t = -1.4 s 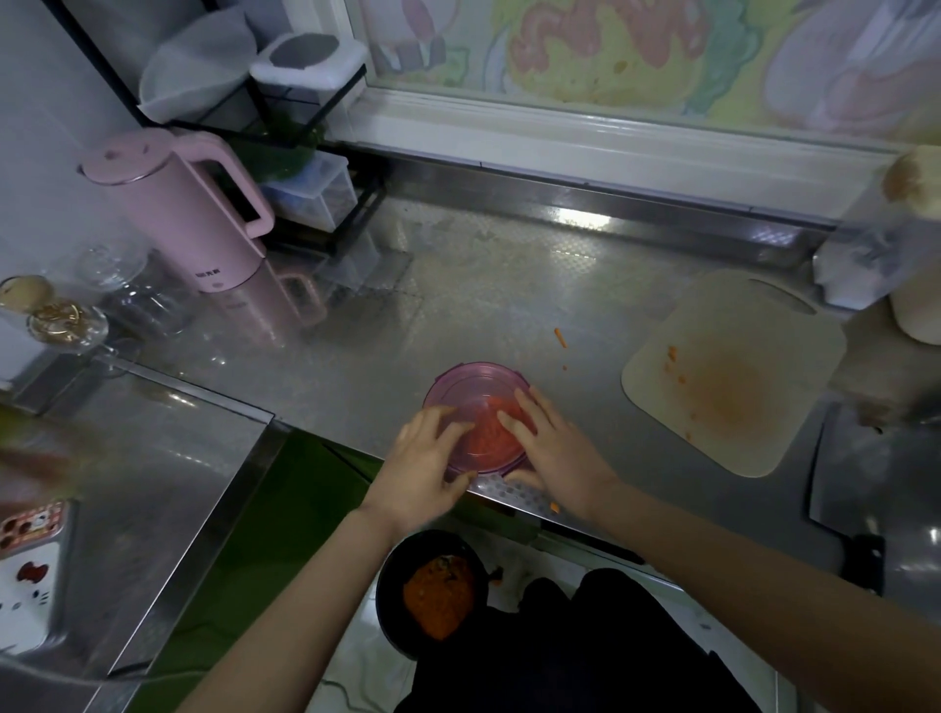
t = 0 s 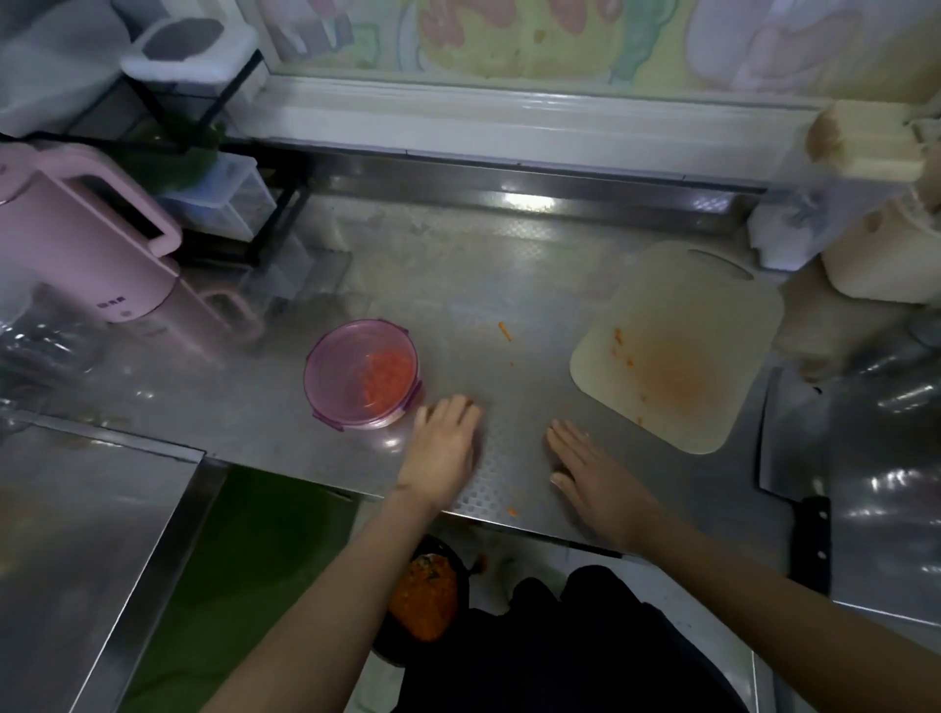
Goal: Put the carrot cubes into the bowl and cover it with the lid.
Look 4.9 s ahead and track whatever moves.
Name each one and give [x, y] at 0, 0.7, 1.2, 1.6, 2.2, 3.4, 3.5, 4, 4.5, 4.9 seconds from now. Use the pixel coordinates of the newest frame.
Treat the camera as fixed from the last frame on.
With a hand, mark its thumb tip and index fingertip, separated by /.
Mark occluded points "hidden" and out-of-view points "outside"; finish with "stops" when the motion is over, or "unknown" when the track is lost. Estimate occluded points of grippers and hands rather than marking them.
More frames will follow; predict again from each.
orange carrot scraps: [504, 331] [504, 331] [504, 331] [504, 331] [504, 331] [504, 331] [518, 457] [517, 477] [516, 502] [514, 501]
left hand: [463, 440]/[473, 427] [587, 439]/[582, 378] [567, 423]/[584, 376] [563, 415]/[584, 376] [466, 425]/[463, 393] [423, 471]/[416, 431] [412, 470]/[395, 433] [384, 498]/[369, 459] [467, 503]/[467, 461] [464, 536]/[489, 533]
right hand: [551, 466]/[552, 417] [616, 350]/[618, 320] [613, 440]/[603, 412] [569, 471]/[565, 428] [528, 441]/[525, 404] [535, 460]/[544, 425] [509, 477]/[520, 439] [439, 441]/[433, 404] [550, 471]/[548, 430] [526, 499]/[526, 459]

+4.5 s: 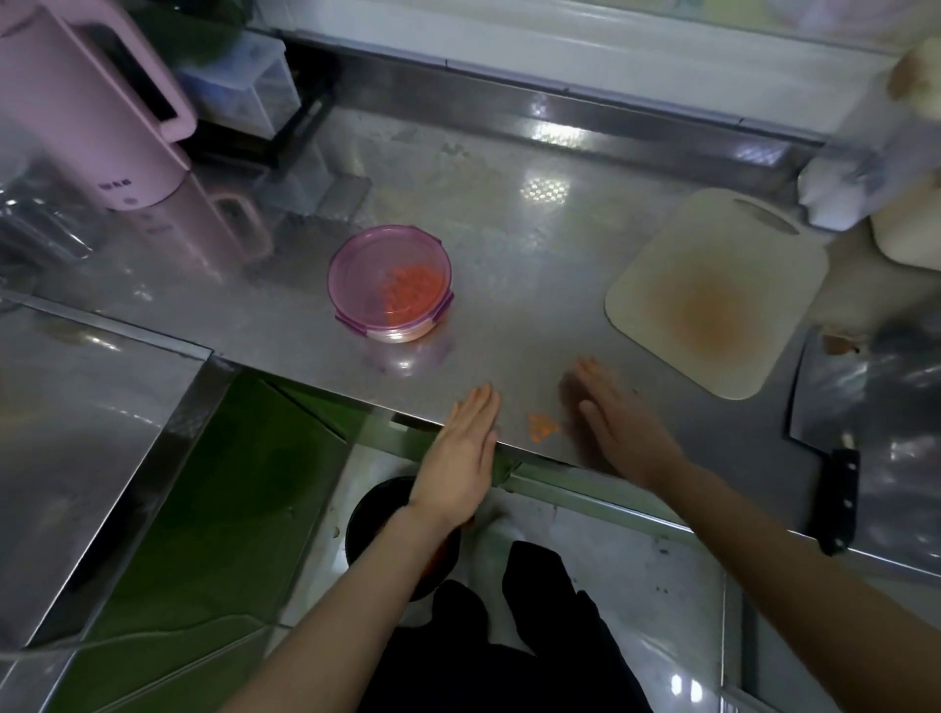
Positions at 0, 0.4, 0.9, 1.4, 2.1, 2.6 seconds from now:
orange carrot scraps: [543, 426] [541, 425] [495, 464] [512, 468] [491, 471] [433, 491]
left hand: [491, 423]/[493, 382] [482, 459]/[508, 459] [497, 462]/[528, 467] [494, 466]/[529, 479] [490, 466]/[518, 468] [422, 471]/[446, 480]
right hand: [580, 399]/[579, 361] [552, 424]/[552, 389] [519, 453]/[516, 419] [562, 433]/[555, 389] [530, 515]/[505, 469] [490, 490]/[469, 465]

